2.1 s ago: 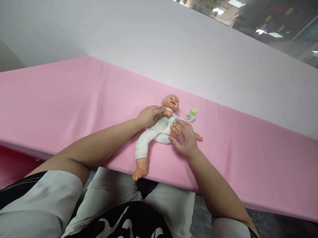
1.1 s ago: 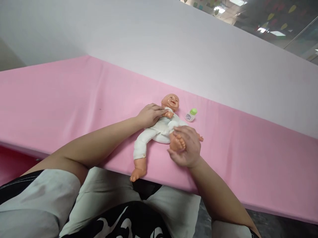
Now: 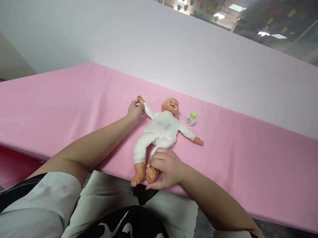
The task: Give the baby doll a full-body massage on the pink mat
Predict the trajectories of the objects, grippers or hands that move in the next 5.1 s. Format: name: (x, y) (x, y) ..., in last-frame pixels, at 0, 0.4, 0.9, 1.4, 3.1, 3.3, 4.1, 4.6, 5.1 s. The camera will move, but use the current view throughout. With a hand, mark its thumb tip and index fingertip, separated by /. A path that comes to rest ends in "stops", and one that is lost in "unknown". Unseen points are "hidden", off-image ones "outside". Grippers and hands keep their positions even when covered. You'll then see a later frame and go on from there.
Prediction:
left hand: (145, 103)/(142, 101) (159, 121)/(166, 115) (158, 118)/(163, 111) unknown
right hand: (144, 193)/(152, 172) (169, 147)/(176, 133) (165, 148)/(170, 134) (144, 198)/(152, 174) (147, 184)/(155, 169) (154, 172)/(158, 157) (161, 150)/(166, 139) (147, 189)/(150, 173) (174, 133)/(175, 138)

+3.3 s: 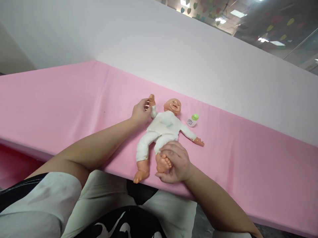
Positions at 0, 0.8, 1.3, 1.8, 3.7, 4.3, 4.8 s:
left hand: (151, 108)/(151, 101) (156, 111)/(159, 105) (140, 107)/(139, 102) (162, 113)/(161, 114) unknown
right hand: (155, 173)/(159, 157) (162, 151)/(168, 139) (147, 191)/(150, 174) (175, 133)/(176, 139) (175, 134)/(180, 119) (173, 132)/(180, 119) (178, 128)/(181, 120)

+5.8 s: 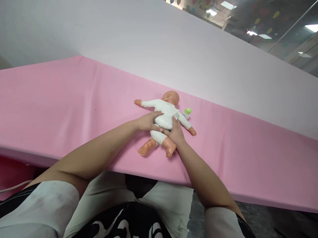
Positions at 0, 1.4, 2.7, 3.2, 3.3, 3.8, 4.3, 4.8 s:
baby doll in white clothes: (165, 116) (164, 117) (161, 120) (162, 120) (162, 120) (162, 122) (160, 124) (161, 125)
left hand: (162, 131)/(164, 114) (164, 121)/(163, 112) (160, 128)/(158, 129) (161, 128)/(162, 125) (160, 128)/(161, 125) (159, 125)/(160, 125) (160, 127)/(158, 126) (161, 125)/(162, 124)
right hand: (162, 129)/(173, 117) (166, 134)/(170, 118) (163, 130)/(160, 130) (164, 129)/(163, 122) (163, 129)/(162, 123) (166, 126)/(164, 123) (163, 125)/(161, 129) (164, 127)/(162, 124)

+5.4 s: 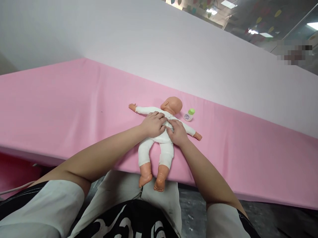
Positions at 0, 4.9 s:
right hand: (167, 127)/(167, 120) (179, 127)/(173, 120)

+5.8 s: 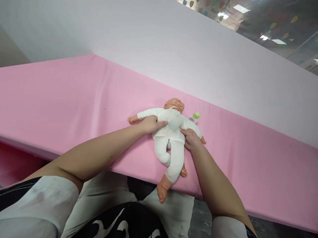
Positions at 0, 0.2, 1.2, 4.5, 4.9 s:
baby doll in white clothes: (170, 126) (170, 125) (173, 122) (168, 132) (167, 134)
left hand: (169, 123)/(161, 125) (167, 122)/(157, 126) (165, 135)/(169, 121) (177, 104)/(173, 100) unknown
right hand: (179, 128)/(177, 129) (179, 127)/(183, 134) (176, 138)/(175, 121) (178, 105)/(180, 104) (178, 105)/(180, 104)

